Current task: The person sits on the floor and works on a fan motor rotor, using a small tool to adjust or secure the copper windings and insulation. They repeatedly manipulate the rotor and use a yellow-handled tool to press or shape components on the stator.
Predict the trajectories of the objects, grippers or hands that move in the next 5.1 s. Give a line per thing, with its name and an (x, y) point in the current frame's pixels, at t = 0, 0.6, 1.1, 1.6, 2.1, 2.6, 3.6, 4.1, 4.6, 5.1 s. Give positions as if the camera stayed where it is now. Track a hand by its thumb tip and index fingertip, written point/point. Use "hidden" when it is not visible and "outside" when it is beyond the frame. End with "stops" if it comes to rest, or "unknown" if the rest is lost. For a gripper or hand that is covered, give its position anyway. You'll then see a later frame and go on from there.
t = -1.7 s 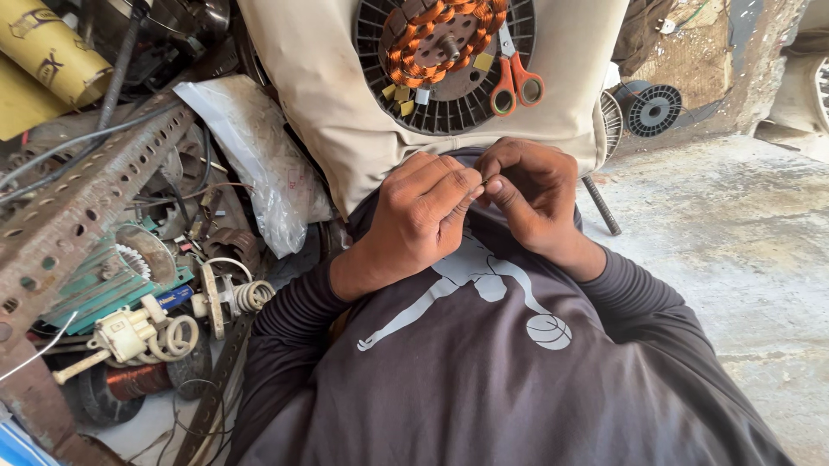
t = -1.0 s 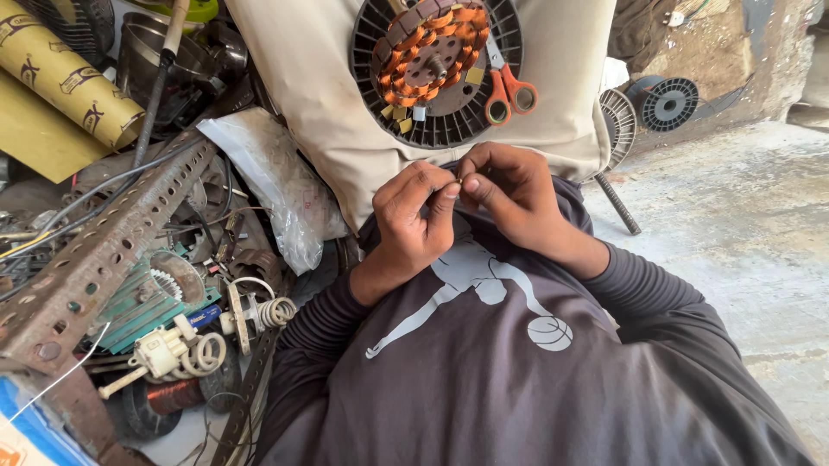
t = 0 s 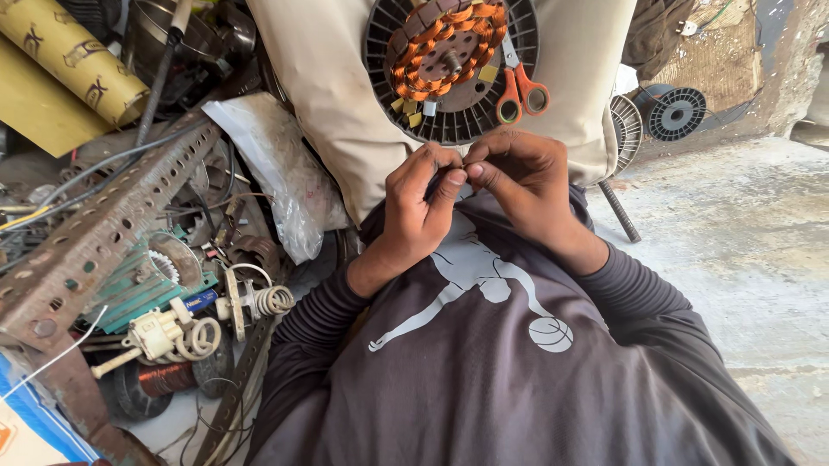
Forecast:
copper-wound fan stator with shaft: (446, 47) (446, 47) (446, 47) (446, 47) (446, 47) (441, 70) (435, 73) (421, 62) (435, 114) (460, 94)
small yellow insulation paper piece: (465, 168) (473, 179) (481, 187) (471, 169) (474, 141) (484, 91) (449, 86) (467, 93) (486, 100) (504, 107)
left hand: (462, 167)/(455, 169) (470, 169)/(466, 171) (481, 180)/(474, 182) (467, 164)/(462, 160) (463, 148)/(460, 126) (457, 100)/(429, 61) (446, 98)/(437, 69) (451, 133)/(399, 98) (456, 136)/(422, 93) (459, 135)/(460, 85)
right hand: (473, 166)/(472, 165) (479, 179)/(478, 173) (486, 179)/(489, 178) (474, 175)/(479, 164) (481, 148)/(482, 134) (491, 82)/(500, 82) (455, 84)/(457, 79) (498, 27)/(508, 19) (510, 153)/(504, 150) (509, 99)/(518, 102)

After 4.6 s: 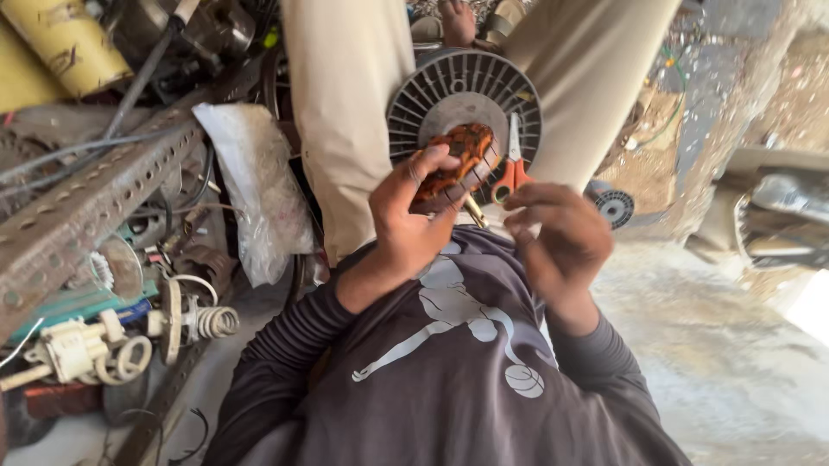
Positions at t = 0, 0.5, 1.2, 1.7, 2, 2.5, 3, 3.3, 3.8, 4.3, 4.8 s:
copper-wound fan stator with shaft: (453, 168) (487, 158) (492, 134) (492, 138) (487, 143) (488, 142) (490, 138) (492, 136) (494, 130) (490, 126) (472, 118)
small yellow insulation paper piece: (502, 166) (517, 177) (502, 171) (501, 173) (498, 170) (499, 164) (499, 158) (502, 154) (493, 154) (489, 167) hidden
left hand: (462, 188)/(445, 144) (470, 191)/(483, 147) (484, 164)/(488, 133) (481, 171)/(489, 137) (479, 170)/(488, 142) (482, 167)/(493, 135) (486, 160)/(497, 130) (485, 159)/(496, 129) (480, 156)/(494, 125) (488, 170)/(479, 133) (481, 178)/(476, 145)
right hand: (515, 221)/(514, 219) (521, 171)/(531, 177) (503, 172)/(516, 174) (501, 175)/(513, 174) (503, 173)/(510, 171) (502, 170)/(514, 166) (496, 161)/(511, 161) (499, 157)/(511, 155) (499, 151)/(508, 151) (495, 173)/(508, 153) (491, 176)/(509, 164)

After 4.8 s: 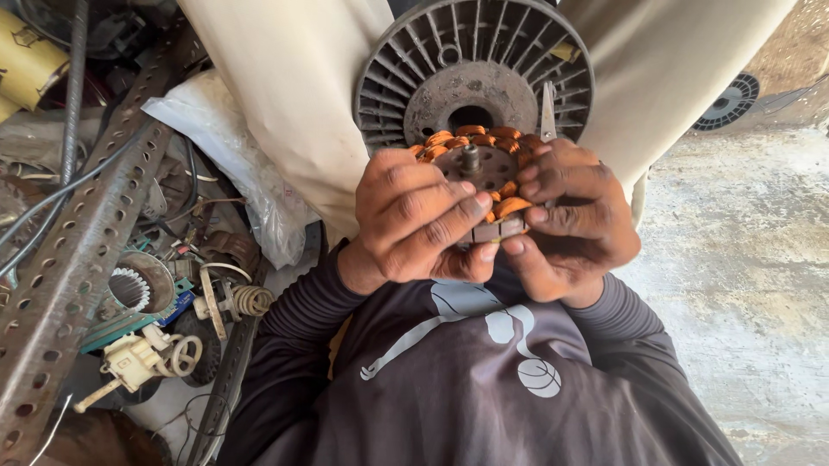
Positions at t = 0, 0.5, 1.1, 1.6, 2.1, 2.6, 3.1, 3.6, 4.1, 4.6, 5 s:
copper-wound fan stator with shaft: (474, 181) (468, 172) (480, 184) (501, 217) (495, 226) (469, 220) (478, 222) (488, 231) (487, 215) stops
small yellow insulation paper piece: hidden hidden hidden hidden hidden hidden hidden hidden hidden (456, 261) (495, 298)
left hand: (496, 242)/(487, 200) (494, 237)/(487, 199) (501, 233)/(493, 205) (488, 251)/(491, 204) (471, 269)/(482, 247) (495, 228)/(460, 190) (475, 226)/(473, 232) (481, 231)/(476, 238) (386, 224)/(377, 223) (439, 262)/(438, 254) (486, 326)/(478, 316)
right hand: (512, 239)/(540, 218) (505, 239)/(516, 207) (506, 232)/(521, 202) (527, 259)/(538, 210) (505, 254)/(546, 214) (528, 235)/(537, 178) (519, 242)/(526, 213) (523, 265)/(542, 224) (454, 220)/(442, 215) (468, 260)/(466, 269) (504, 281)/(511, 273)

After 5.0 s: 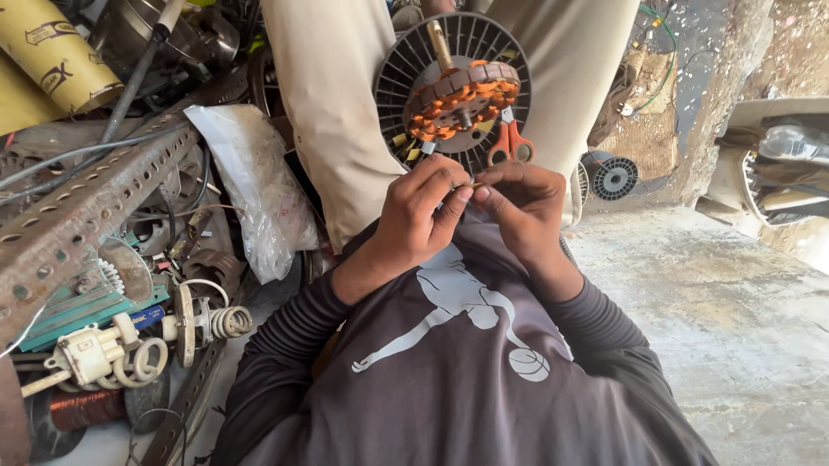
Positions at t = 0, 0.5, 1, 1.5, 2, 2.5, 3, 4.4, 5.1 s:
small yellow insulation paper piece: (473, 186) (477, 194) (490, 204) (492, 204) (490, 205) (475, 198) hidden hidden hidden
left hand: (470, 186)/(463, 182) (474, 188)/(467, 191) (490, 200)/(483, 199) (491, 200)/(491, 192) (493, 201)/(490, 195) (471, 190)/(473, 186) (454, 194)/(459, 194) (450, 207)/(447, 213) (462, 191)/(455, 192)
right hand: (478, 191)/(481, 181) (489, 192)/(480, 189) (500, 206)/(493, 196) (500, 204)/(494, 199) (494, 196)/(492, 197) (487, 197)/(491, 190) (463, 203)/(467, 195) (499, 182)/(501, 155) (474, 188)/(468, 189)

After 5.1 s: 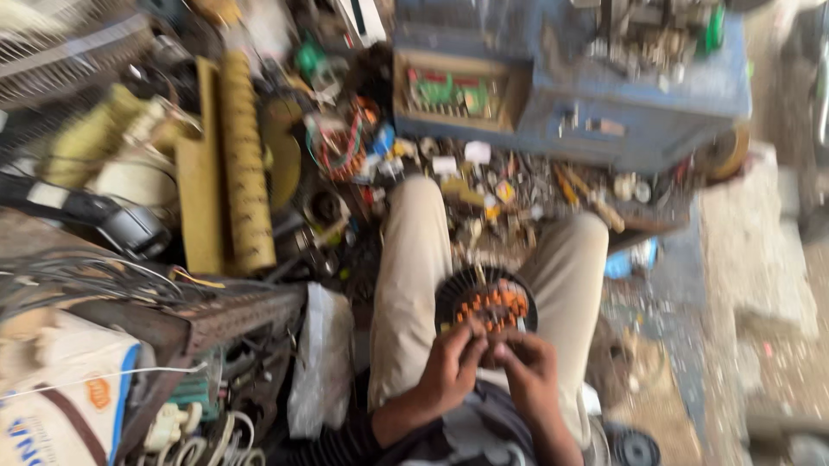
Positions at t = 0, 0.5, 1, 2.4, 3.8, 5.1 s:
left hand: (486, 339)/(481, 340) (499, 335)/(496, 336) (500, 332)/(496, 333) (497, 334)/(493, 332) (490, 332)/(492, 327) (505, 322)/(493, 295)
right hand: (495, 348)/(491, 350) (513, 346)/(505, 341) (506, 345)/(504, 340) (505, 343)/(506, 337) (496, 339)/(500, 334) (535, 327)/(536, 318)

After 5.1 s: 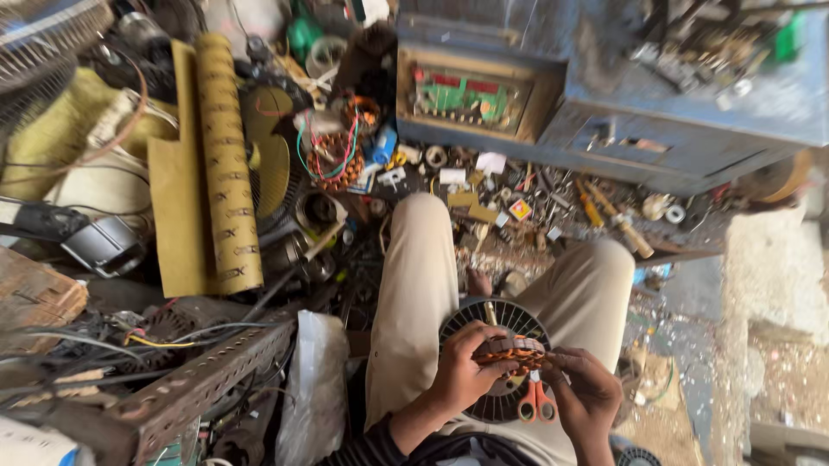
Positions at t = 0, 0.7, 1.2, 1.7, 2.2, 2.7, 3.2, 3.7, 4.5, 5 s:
copper-wound fan stator with shaft: (508, 352) (508, 339) (514, 336) (519, 334) (518, 337) (515, 339) (508, 336) (509, 347) stops
small yellow insulation paper piece: hidden (535, 352) (525, 354) (523, 346) (519, 344) (518, 343) (517, 347) (516, 352) stops
left hand: (517, 366)/(505, 335) (515, 361)/(505, 326) (508, 359)/(510, 352) (509, 365)/(513, 350) (506, 365)/(513, 354) (501, 364)/(512, 353) (501, 361)/(513, 347) (507, 359)/(518, 312) (508, 361)/(522, 329) (504, 361)/(506, 338)
right hand: (548, 367)/(551, 358) (542, 351)/(544, 351) (528, 354)/(535, 352) (529, 348)/(534, 344) (526, 353)/(529, 340) (532, 349)/(528, 338) (529, 357)/(520, 343) (530, 366)/(521, 348) (528, 373)/(517, 358) (527, 365)/(518, 351)

